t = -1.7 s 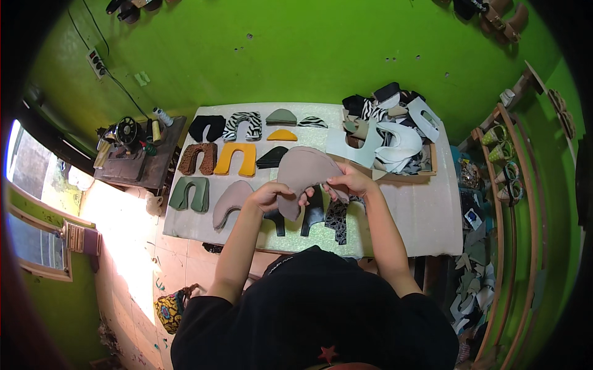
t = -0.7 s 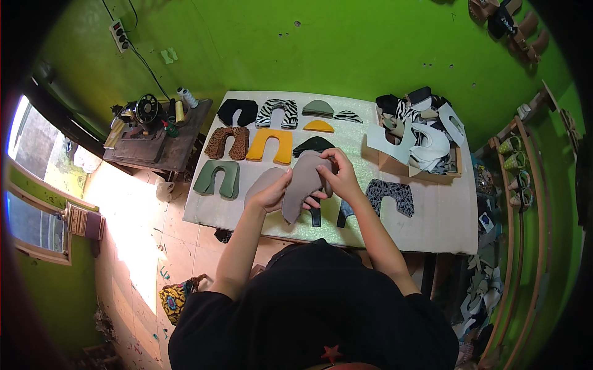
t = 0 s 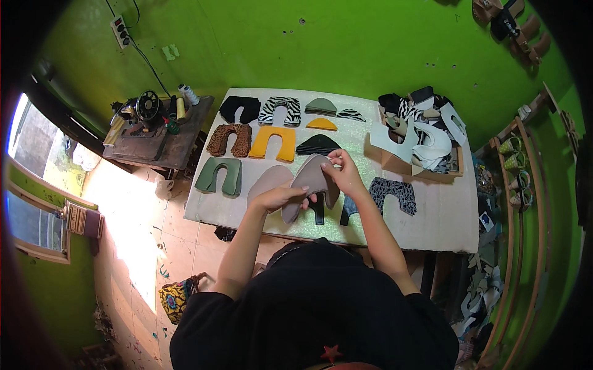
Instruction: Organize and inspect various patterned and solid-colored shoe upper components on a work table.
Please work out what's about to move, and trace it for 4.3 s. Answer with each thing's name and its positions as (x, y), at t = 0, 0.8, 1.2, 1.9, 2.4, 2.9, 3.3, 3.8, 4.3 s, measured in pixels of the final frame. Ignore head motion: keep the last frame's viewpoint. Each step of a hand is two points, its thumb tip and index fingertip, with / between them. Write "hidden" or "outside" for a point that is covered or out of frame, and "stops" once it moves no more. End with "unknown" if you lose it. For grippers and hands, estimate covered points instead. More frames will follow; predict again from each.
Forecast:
dusty pink U-shaped shoe uppers: (312, 178) (277, 178) (278, 184) stops
left hand: (306, 186)/(315, 189) (257, 188)/(259, 184) (258, 195)/(256, 188) (272, 200)/(273, 190) (320, 183)/(313, 171) (415, 170)/(417, 160) (437, 168)/(441, 156) (434, 165)/(440, 151) (433, 166)/(440, 151)
right hand: (323, 164)/(328, 160) (291, 183)/(295, 174) (295, 193)/(300, 181) (292, 211)/(294, 196) (342, 189)/(342, 182) (424, 167)/(424, 163) (450, 149)/(451, 144) (445, 139)/(451, 130) (450, 133)/(451, 130)

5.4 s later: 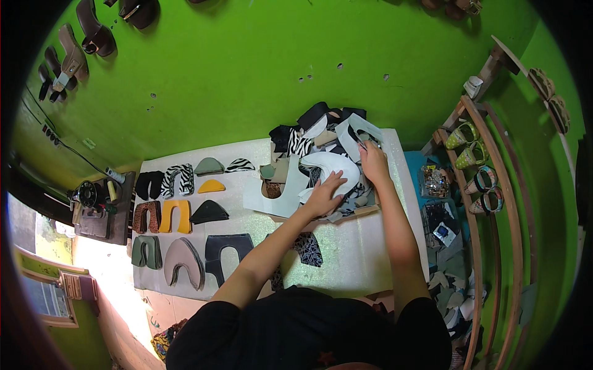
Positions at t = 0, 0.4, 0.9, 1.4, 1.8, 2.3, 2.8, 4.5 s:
zebra-print shoe upper with pale backing: (354, 132) (331, 147) (280, 189) (241, 207) (214, 208) (195, 201) (183, 199) (177, 177)
left hand: (341, 198)/(346, 178) (317, 175)/(313, 161) (245, 188)/(282, 193) (213, 203)/(247, 206) (187, 209)/(215, 211) (178, 220)/(195, 213) (172, 213)/(177, 205) (179, 194)/(173, 184)
right hand: (361, 149)/(363, 144) (352, 157)/(349, 151) (296, 201)/(314, 171) (267, 215)/(277, 182) (238, 217)/(250, 192) (228, 204)/(230, 200) (210, 208)/(210, 193) (190, 201)/(189, 188)

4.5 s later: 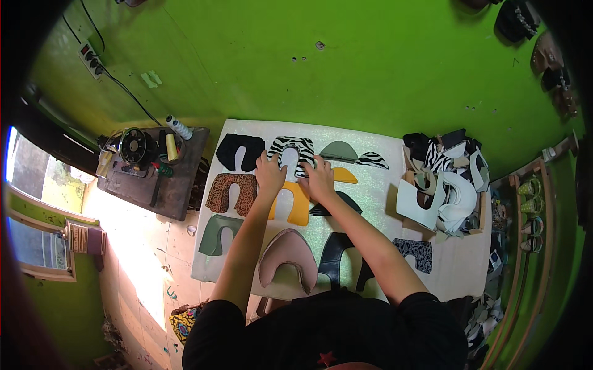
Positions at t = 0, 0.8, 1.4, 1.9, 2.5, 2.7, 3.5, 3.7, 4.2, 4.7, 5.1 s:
zebra-print shoe upper with pale backing: (479, 168) (479, 168) (479, 168) (479, 168) (476, 163) (486, 173) (469, 205) (465, 207) (463, 210) stops
left hand: (283, 168)/(278, 154) (386, 232)/(386, 215) (449, 237)/(452, 219) (447, 237)/(454, 212) (453, 234)/(452, 210) (458, 212)/(455, 198) (463, 194)/(465, 192) (460, 194)/(462, 195) (458, 200)/(459, 199) (458, 204)/(459, 203) (457, 207)/(459, 204)
right hand: (303, 181)/(305, 165) (400, 230)/(403, 224) (454, 230)/(457, 225) (468, 189)/(477, 178) (470, 179)/(472, 173) (480, 186)/(481, 177) (474, 187)/(472, 186) (479, 177)/(478, 175) (471, 181)/(474, 174) (473, 179)/(479, 170) (469, 179)/(471, 177)

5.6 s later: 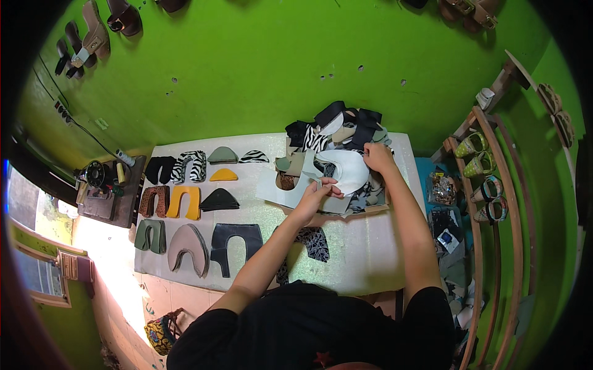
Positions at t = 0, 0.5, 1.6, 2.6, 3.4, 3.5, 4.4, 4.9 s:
zebra-print shoe upper with pale backing: (320, 189) (318, 190) (290, 210) (227, 214) (201, 215) (194, 216) (201, 210) (194, 204)
left hand: (330, 184)/(335, 183) (327, 182)/(333, 180) (272, 175)/(307, 181) (227, 197)/(232, 201) (196, 214)/(200, 206) (193, 225)/(203, 213) (191, 214)/(195, 210) (184, 210)/(189, 205)
right hand: (364, 155)/(368, 153) (366, 139)/(369, 138) (308, 206)/(302, 203) (241, 232)/(240, 213) (208, 217)/(208, 223) (207, 217)/(206, 222) (216, 220)/(231, 205) (209, 214)/(222, 204)

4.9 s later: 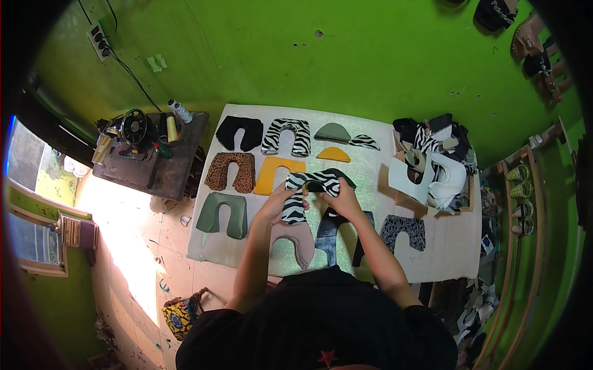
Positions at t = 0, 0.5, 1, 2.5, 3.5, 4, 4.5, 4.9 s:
zebra-print shoe upper with pale backing: (310, 183) (305, 176) (290, 131) stops
white curved shoe upper: (449, 177) (449, 177) (449, 177) (449, 177) (449, 177) (449, 177) (452, 165) (455, 165)
left hand: (295, 189)/(299, 183) (293, 177)/(297, 176) (275, 144)/(275, 141) (319, 178)/(312, 165) (428, 219)/(429, 205) (449, 205)/(445, 193) (438, 193)/(442, 177) (436, 193)/(440, 177)
right hand: (322, 195)/(334, 185) (326, 186)/(327, 179) (310, 139)/(315, 136) (350, 206)/(350, 199) (445, 213)/(448, 209) (455, 194)/(461, 187) (445, 190)/(453, 174) (446, 189)/(455, 179)

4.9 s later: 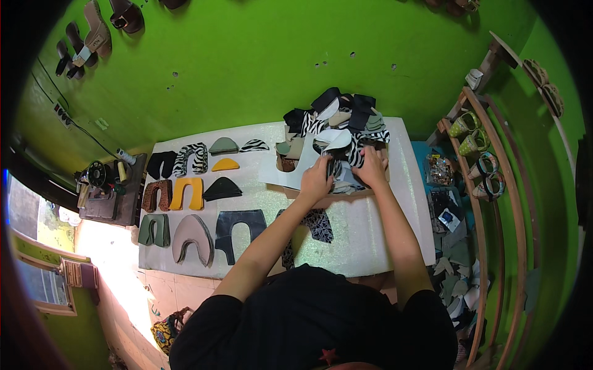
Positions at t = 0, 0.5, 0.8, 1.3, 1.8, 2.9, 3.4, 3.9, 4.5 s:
zebra-print shoe upper with pale backing: hidden hidden hidden hidden hidden (339, 152) (289, 166) (248, 216) (224, 213)
left hand: (332, 177)/(329, 158) (335, 182)/(335, 160) (335, 185)/(335, 161) (335, 185)/(337, 163) (335, 185)/(337, 163) (330, 161)/(340, 158) (276, 174)/(290, 177) (243, 194)/(256, 212) (219, 191)/(235, 207)
right hand: (354, 169)/(362, 154) (359, 159)/(372, 144) (349, 170)/(364, 153) (354, 169)/(369, 153) (353, 165)/(367, 156) (344, 162)/(345, 146) (297, 203)/(301, 187) (261, 207)/(259, 186) (240, 201)/(236, 184)

